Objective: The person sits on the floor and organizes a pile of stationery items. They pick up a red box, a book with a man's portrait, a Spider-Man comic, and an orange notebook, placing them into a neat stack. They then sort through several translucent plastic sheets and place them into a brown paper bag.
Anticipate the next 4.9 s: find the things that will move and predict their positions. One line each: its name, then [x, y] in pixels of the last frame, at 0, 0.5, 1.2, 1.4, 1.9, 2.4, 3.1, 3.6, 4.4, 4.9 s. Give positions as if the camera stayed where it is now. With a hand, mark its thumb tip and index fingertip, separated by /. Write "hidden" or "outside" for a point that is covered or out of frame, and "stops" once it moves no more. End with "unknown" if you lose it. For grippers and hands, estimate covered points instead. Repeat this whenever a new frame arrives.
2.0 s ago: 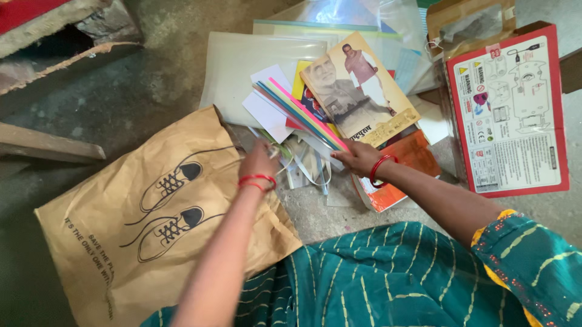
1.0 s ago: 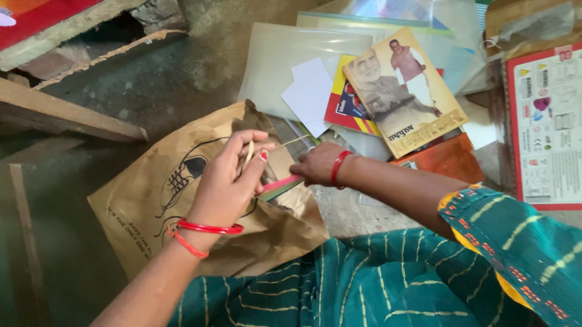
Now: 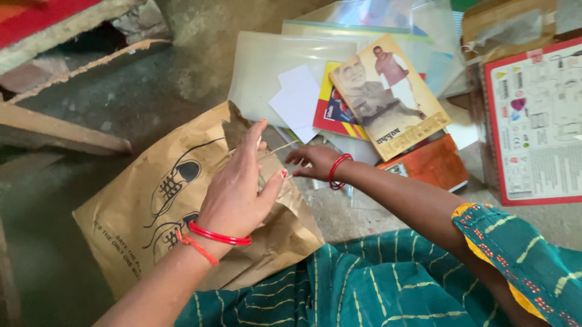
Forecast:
brown paper bag with shoe print: [195, 204] [209, 191] stops
red R/C toy box: [535, 123] [535, 123] [535, 123] [543, 104] [560, 116] [572, 67] [497, 36] [491, 34] [490, 50] [487, 55]
left hand: [280, 176]/[259, 122] [334, 166]/[321, 121] [382, 168]/[371, 149] [412, 149]/[395, 133] [407, 166]/[399, 157] [416, 154]/[400, 142] [422, 67]/[427, 40] [446, 87]/[427, 26] [425, 104]/[429, 44] [455, 123]/[447, 55]
right hand: [295, 176]/[289, 161] [400, 121]/[409, 101] [461, 89]/[462, 51] [500, 74]/[501, 28] [542, 86]/[541, 57] outside [493, 75]/[465, 69] [483, 87]/[465, 75] [497, 76]/outside [503, 70]/[529, 20]

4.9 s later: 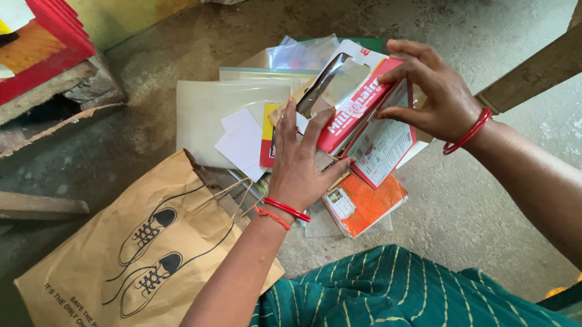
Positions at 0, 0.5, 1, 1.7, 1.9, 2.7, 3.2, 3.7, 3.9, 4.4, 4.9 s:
red R/C toy box: [356, 109] [367, 106] [389, 83] [351, 134] [352, 136] [319, 135] [329, 127] [368, 113] [369, 108] [380, 137] [457, 169]
left hand: [353, 162]/[330, 110] [364, 164]/[351, 112] [389, 168]/[393, 113] [391, 212]/[408, 198] [391, 219]/[395, 190] [308, 168]/[291, 155] [317, 169]/[300, 147] [347, 165]/[320, 142] [339, 162]/[318, 150] [336, 165]/[316, 154] [347, 173]/[335, 163]
right hand: [383, 116]/[388, 78] [385, 110]/[383, 68] [478, 33]/[439, 18] [421, 112]/[401, 122] [422, 118]/[408, 121] [396, 134]/[372, 130] [389, 140]/[375, 117] [415, 135]/[412, 107] [408, 156]/[412, 102] [416, 156]/[422, 110] [512, 165]/[482, 158]

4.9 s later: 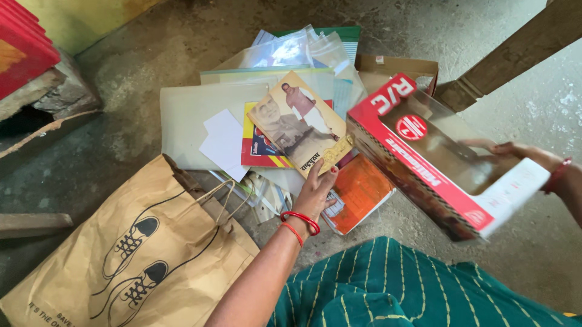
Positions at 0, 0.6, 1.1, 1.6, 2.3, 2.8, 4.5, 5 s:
brown paper bag with shoe print: [135, 256] [135, 256] [135, 256] [135, 256] [135, 256] [83, 296] [137, 129] [145, 134]
red R/C toy box: [443, 159] [449, 178] [366, 106] [276, 134] [223, 167] [216, 202] [292, 137] [278, 135]
left hand: [332, 170]/[322, 160] [350, 179]/[342, 170] [325, 170]/[308, 156] [275, 182]/[253, 158] [176, 233]/[154, 197] [145, 210]/[148, 202] [222, 42]/[225, 54] [148, 175]/[133, 181]
right hand: [494, 152]/[466, 147] [480, 148]/[456, 141] [430, 121]/[401, 106] [329, 131]/[320, 123] [276, 158]/[269, 149] [269, 194]/[261, 180] [361, 165]/[346, 155] [350, 162]/[335, 148]

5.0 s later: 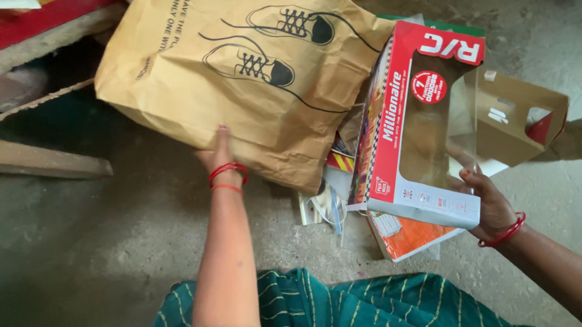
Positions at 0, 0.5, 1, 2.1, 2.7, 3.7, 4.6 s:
brown paper bag with shoe print: [250, 82] [295, 48] [258, 40] [288, 47] stops
red R/C toy box: [420, 125] [430, 118] [380, 107] [165, 208] [128, 202] [126, 163] [126, 163]
book with a man's portrait: [390, 125] [390, 125] [390, 125] [390, 125] [390, 125] [390, 125] [377, 134]
left hand: [224, 127]/[203, 128] [230, 67]/[227, 48] [269, 81]/[243, 64] [161, 217]/[175, 209] [202, 239]/[214, 215] [209, 209]/[215, 168] [353, 206]/[345, 192]
right hand: [472, 177]/[452, 155] [479, 171]/[461, 150] [430, 168]/[418, 131] [231, 233]/[239, 196] [228, 224]/[231, 191] [274, 203]/[268, 177] [413, 159]/[430, 149]

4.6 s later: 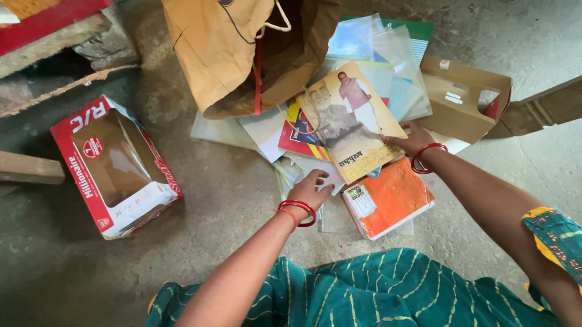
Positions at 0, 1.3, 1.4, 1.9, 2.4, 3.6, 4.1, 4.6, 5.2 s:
red R/C toy box: [116, 166] [116, 166] [116, 166] [116, 166] [113, 148] [123, 123] stops
book with a man's portrait: [351, 122] [330, 159] [326, 166] [238, 178] [200, 174] [117, 180] [115, 171] [129, 181] [129, 181]
Spider-Man notebook: [305, 132] [305, 132] [305, 132] [305, 132] [305, 132] [305, 132] [305, 132] [305, 132] [333, 124]
left hand: [332, 188]/[325, 176] [305, 147]/[298, 143] [293, 154]/[287, 145] [196, 172]/[199, 174] [126, 191]/[125, 193] [100, 216]/[111, 225] [117, 191]/[95, 183] [277, 173]/[273, 163] [321, 191]/[321, 186]
right hand: [385, 141]/[401, 131] [334, 193]/[327, 138] [305, 193]/[295, 141] [278, 190]/[272, 177] [234, 185]/[233, 176] [175, 207]/[168, 175] [202, 200]/[198, 166] [344, 167]/[337, 137] [363, 148]/[382, 129]

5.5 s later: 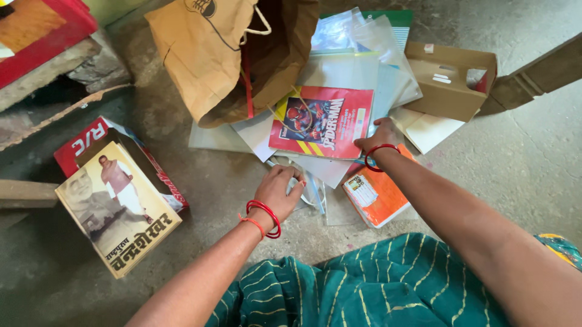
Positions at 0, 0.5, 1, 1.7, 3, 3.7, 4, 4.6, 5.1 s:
Spider-Man notebook: [321, 122] [343, 90] [227, 148] [147, 202] [109, 209] stops
orange notebook: [380, 191] [380, 191] [380, 191] [380, 191] [380, 191] [373, 182] [377, 186] [356, 198] [267, 206]
left hand: [301, 185]/[300, 181] [263, 147]/[282, 159] [208, 167]/[209, 147] [137, 235]/[123, 221] [297, 175]/[295, 148] [297, 185]/[300, 178] [287, 189]/[289, 183] [290, 205]/[288, 195] [265, 202]/[264, 184]
right hand: [356, 143]/[378, 125] [384, 98]/[379, 89] [317, 204]/[281, 189] [198, 209]/[193, 179] [353, 134]/[354, 125] [379, 179]/[403, 149] [390, 180]/[403, 157] [369, 184]/[363, 167] [290, 162]/[287, 140]

